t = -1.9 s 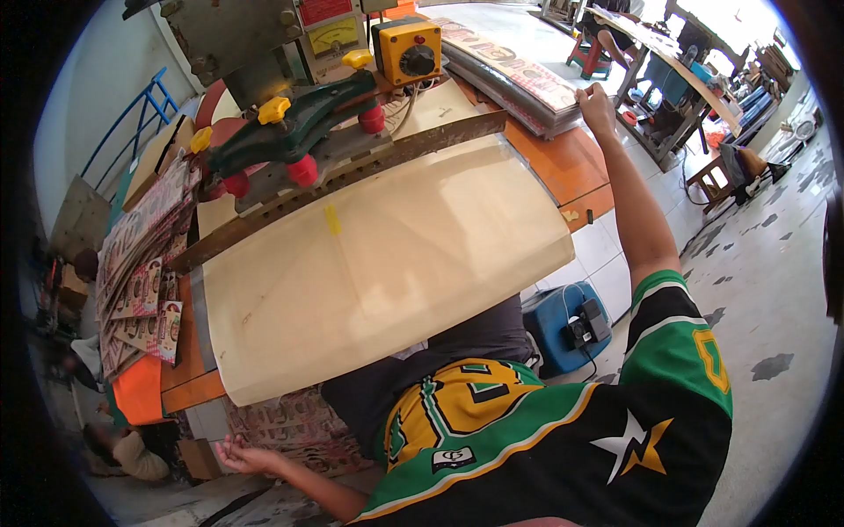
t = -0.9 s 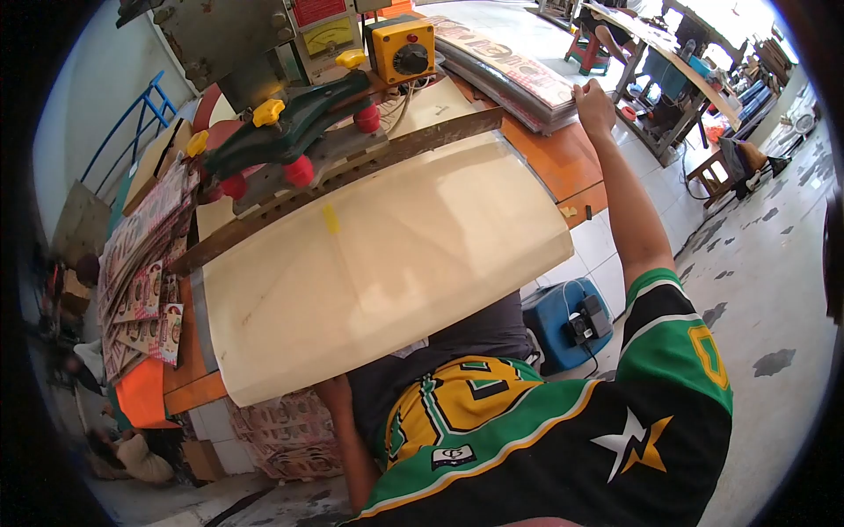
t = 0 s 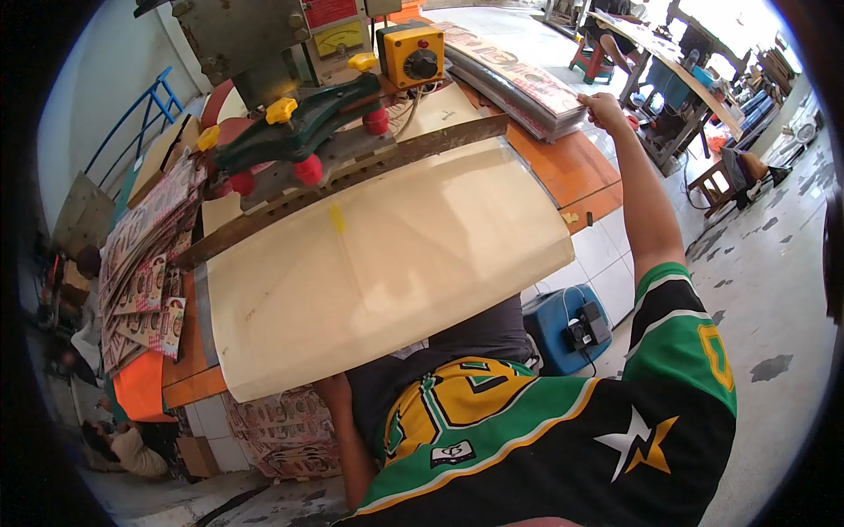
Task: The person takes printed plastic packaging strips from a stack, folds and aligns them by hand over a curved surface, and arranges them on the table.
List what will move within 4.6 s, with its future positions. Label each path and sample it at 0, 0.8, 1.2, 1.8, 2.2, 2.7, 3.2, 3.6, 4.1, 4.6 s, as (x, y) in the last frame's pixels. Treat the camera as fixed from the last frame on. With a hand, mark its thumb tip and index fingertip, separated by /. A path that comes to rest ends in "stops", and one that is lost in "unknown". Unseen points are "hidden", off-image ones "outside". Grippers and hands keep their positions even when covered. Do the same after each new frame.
printed plastic packaging strip: (512, 62) (509, 58) (510, 39) (623, 93) (447, 232) (379, 282) (393, 320) (413, 330) (395, 269) (383, 261)
left hand: (335, 360)/(325, 353) (335, 360)/(324, 352) (334, 360)/(323, 351) (353, 392)/(357, 383) (249, 436)/(284, 403) (190, 375)/(191, 356) (203, 374)/(206, 353) (210, 364)/(216, 359) (196, 343)/(203, 342) (235, 343)/(238, 344)
right hand: (576, 94)/(585, 107) (576, 75)/(576, 81) (595, 64)/(595, 54) (684, 192)/(679, 175) (641, 166)/(625, 151) (547, 165)/(527, 161) (555, 191)/(530, 189) (570, 207)/(553, 211) (567, 176)/(552, 180) (539, 209)/(534, 206)

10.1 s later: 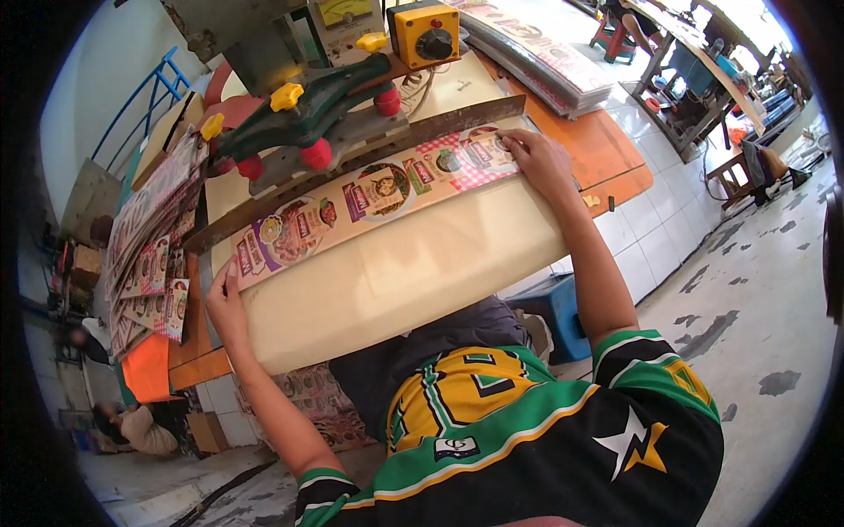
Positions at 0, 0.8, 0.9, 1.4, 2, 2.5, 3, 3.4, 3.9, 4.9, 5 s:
left hand: (231, 265)/(233, 260) (230, 266)/(232, 261) (230, 266)/(231, 260) (231, 266)/(231, 260) (230, 266)/(232, 260) (230, 266)/(231, 260) (240, 291)/(236, 277) stops
right hand: (506, 141)/(505, 135) (504, 142)/(503, 135) (504, 142)/(502, 135) (506, 143)/(502, 137) (507, 144)/(503, 136) (506, 143)/(502, 136) (513, 159)/(505, 147) stops

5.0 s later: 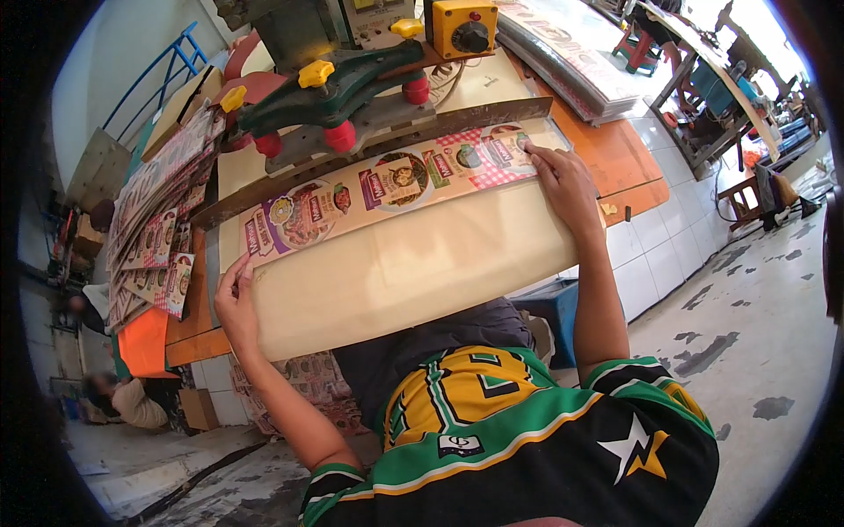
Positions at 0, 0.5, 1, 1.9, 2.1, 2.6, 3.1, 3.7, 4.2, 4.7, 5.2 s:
printed plastic packaging strip: (388, 183) (388, 183) (387, 183) (387, 182) (386, 185) (388, 184) (388, 184) (388, 185) (388, 187) (392, 189) (380, 205)
left hand: (247, 267)/(245, 256) (247, 267)/(245, 256) (248, 267)/(245, 257) (242, 237)/(242, 222) (243, 238)/(242, 224) (241, 240)/(240, 223) (243, 239)/(240, 224) (242, 239)/(239, 228) (243, 237)/(241, 228) (230, 257)/(213, 240) (223, 286)/(224, 285)
right hand: (537, 158)/(532, 147) (538, 158)/(533, 147) (537, 157)/(533, 147) (530, 140)/(527, 133) (529, 140)/(527, 134) (531, 141)/(528, 135) (530, 140)/(527, 131) (535, 138)/(533, 119) (542, 139)/(531, 124) (559, 132)/(546, 125) (546, 146)/(534, 151)

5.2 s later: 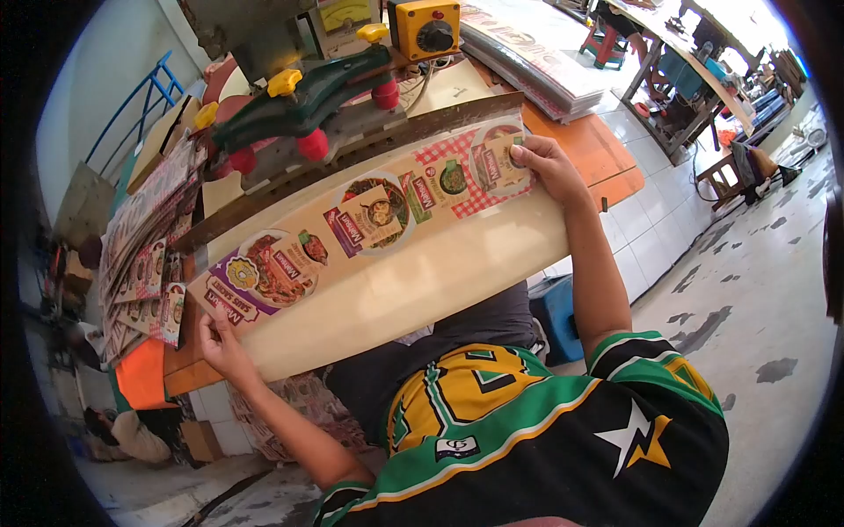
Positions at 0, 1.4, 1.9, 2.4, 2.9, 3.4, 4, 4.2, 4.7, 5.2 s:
printed plastic packaging strip: (361, 219) (364, 229) (364, 233) (363, 242) (396, 271) (365, 368) (395, 352) (396, 357) (387, 333) (366, 345)
left hand: (216, 311)/(217, 310) (202, 330)/(215, 329) (196, 340)/(200, 327) (193, 348)/(193, 335) (237, 394)/(248, 387) (301, 349)/(293, 328) (381, 313)/(385, 305) (379, 313)/(382, 305) (353, 303)/(371, 299) (267, 319)/(281, 318)
right hand: (516, 147)/(505, 154) (502, 161)/(499, 168) (503, 160)/(495, 165) (503, 167)/(494, 167) (520, 153)/(503, 154) (429, 278)/(427, 267) (415, 352)/(421, 337) (415, 355)/(421, 340) (395, 348)/(389, 336) (401, 343)/(389, 326)

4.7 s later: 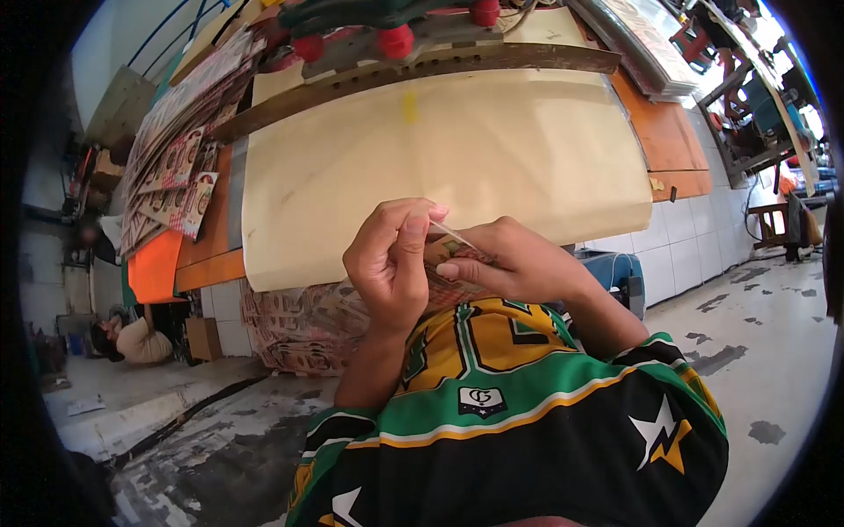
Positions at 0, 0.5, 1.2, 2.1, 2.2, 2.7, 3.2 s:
printed plastic packaging strip: (442, 257) (410, 267) (627, 271) (517, 202) (473, 205) (264, 227) (116, 145)
left hand: (414, 214)/(434, 215) (305, 215)/(322, 216) (143, 366)/(146, 363) (291, 331)/(293, 310) (303, 345)/(309, 316) (306, 278)/(280, 249) (122, 164)/(120, 156)
right hand: (447, 276)/(440, 262) (451, 272)/(440, 251) (773, 200)/(762, 179) (704, 167)/(691, 143) (678, 158)/(660, 133) (486, 248)/(463, 225) (541, 176)/(531, 181)

